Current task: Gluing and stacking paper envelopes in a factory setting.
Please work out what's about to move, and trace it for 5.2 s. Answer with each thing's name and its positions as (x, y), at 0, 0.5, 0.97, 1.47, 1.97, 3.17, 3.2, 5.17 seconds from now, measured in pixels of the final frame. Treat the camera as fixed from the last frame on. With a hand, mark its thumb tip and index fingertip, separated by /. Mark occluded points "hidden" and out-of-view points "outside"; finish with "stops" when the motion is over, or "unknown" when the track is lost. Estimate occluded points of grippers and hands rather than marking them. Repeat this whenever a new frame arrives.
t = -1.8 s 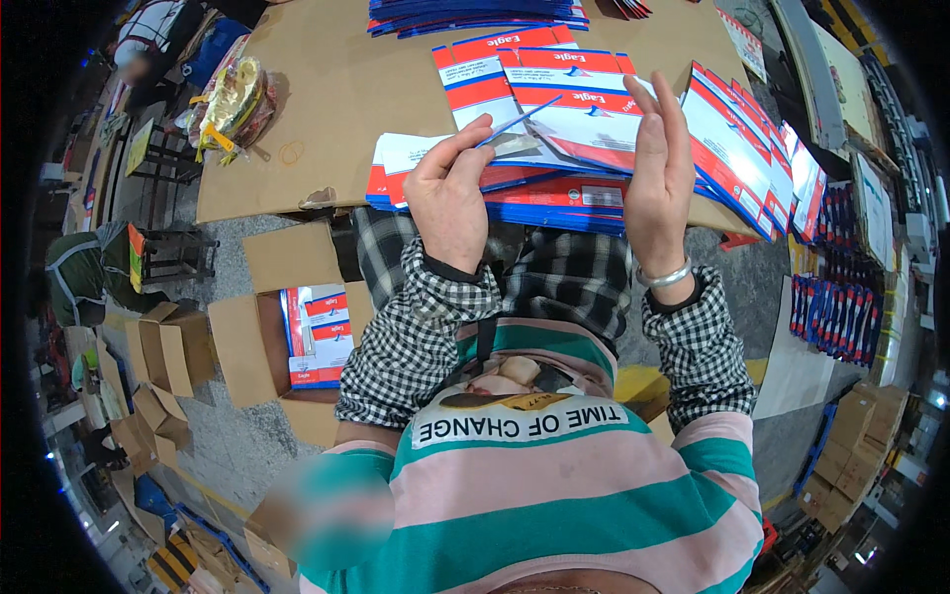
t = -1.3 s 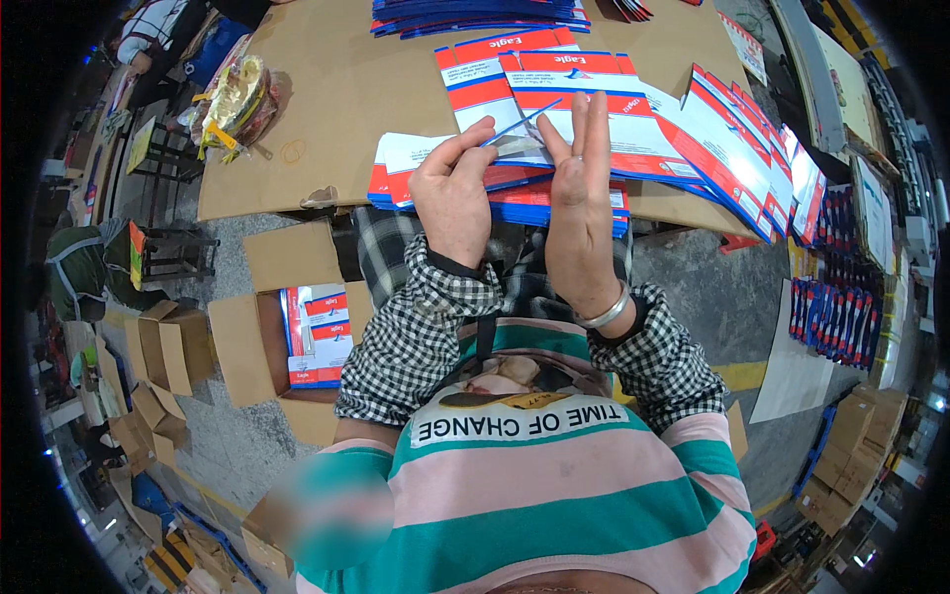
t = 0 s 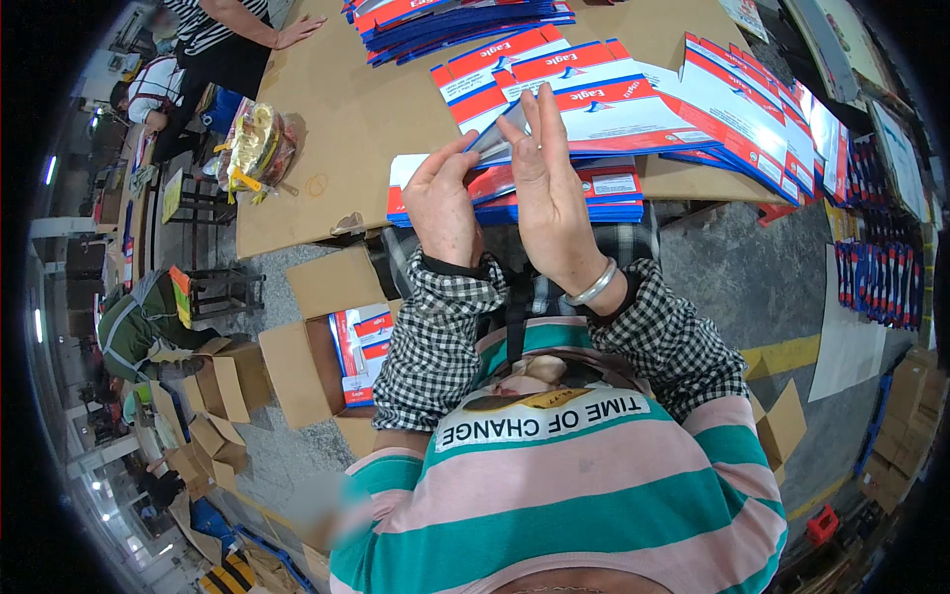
red, white and blue Eagle paper envelope: (586, 104) (577, 100) (574, 118) (572, 119) (573, 123) (556, 118) (556, 118) (522, 115)
left hand: (468, 155)/(471, 135) (465, 156)/(469, 136) (462, 180)/(468, 154) (456, 191)/(471, 167) (485, 205)/(478, 169) (485, 199)/(476, 167) (484, 199)/(476, 167) (441, 178)/(421, 136)
right hand: (531, 144)/(549, 88) (606, 147)/(587, 99) (762, 186)/(704, 148) (739, 201)/(672, 188) (604, 175)/(535, 209) (579, 167)/(516, 203) (590, 167)/(522, 203) (500, 173)/(500, 101)

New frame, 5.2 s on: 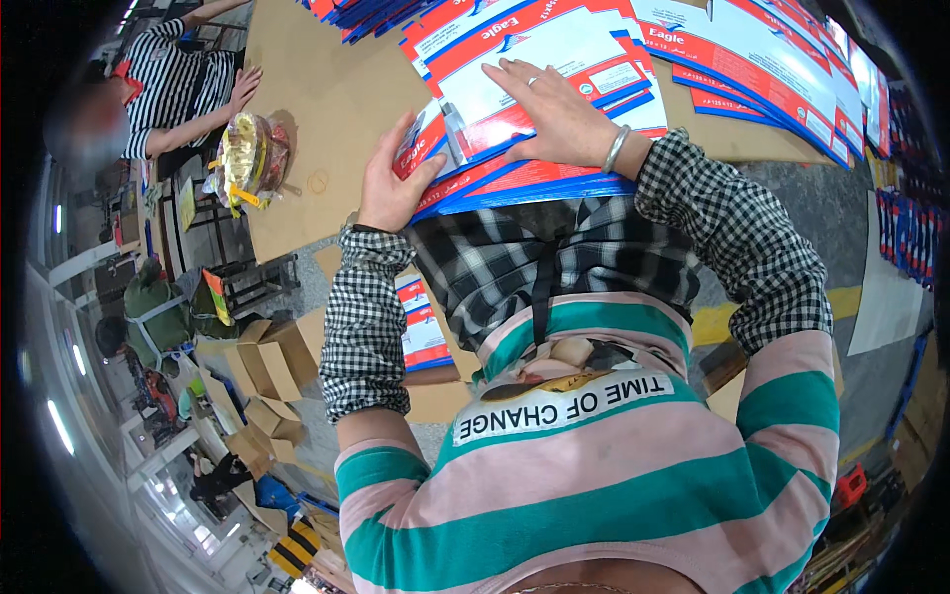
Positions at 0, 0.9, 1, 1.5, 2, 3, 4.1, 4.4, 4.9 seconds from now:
red, white and blue Eagle paper envelope: (522, 74) (521, 62) (522, 64) (526, 75) (528, 81) (532, 103) (470, 10) outside (770, 42)
left hand: (441, 160)/(411, 115) (435, 160)/(406, 120) (438, 162)/(410, 120) (458, 175)/(434, 129) (464, 178)/(444, 138) (473, 213)/(451, 167) (342, 122)/(334, 105) outside (684, 84)/(690, 62)

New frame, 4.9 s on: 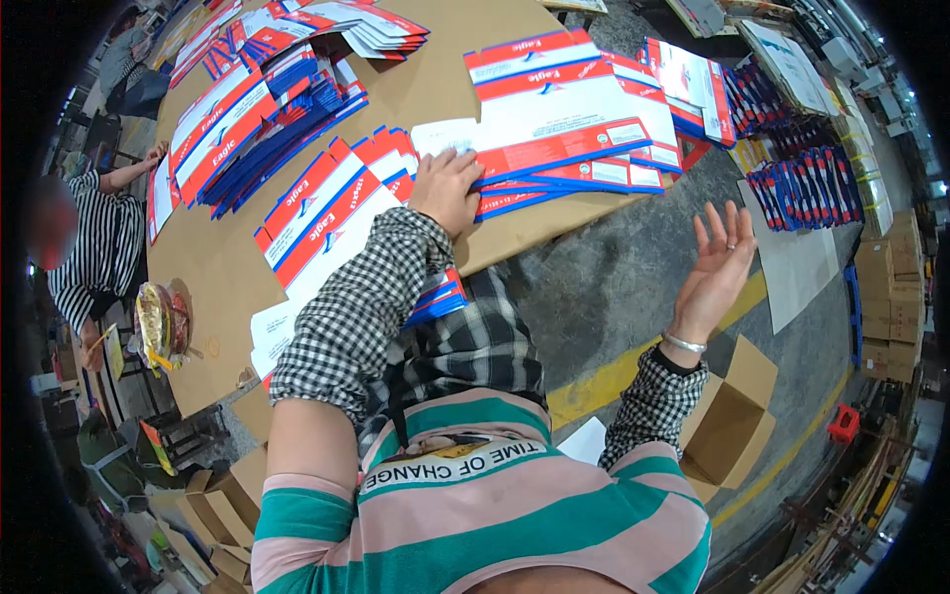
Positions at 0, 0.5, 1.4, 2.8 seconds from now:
left hand: (475, 192)/(477, 168) (358, 325)/(357, 304) (252, 371)/(243, 354) (268, 370)/(261, 356)
right hand: (755, 241)/(744, 209) (650, 212)/(555, 183) (608, 218)/(523, 206) (542, 185)/(524, 200)

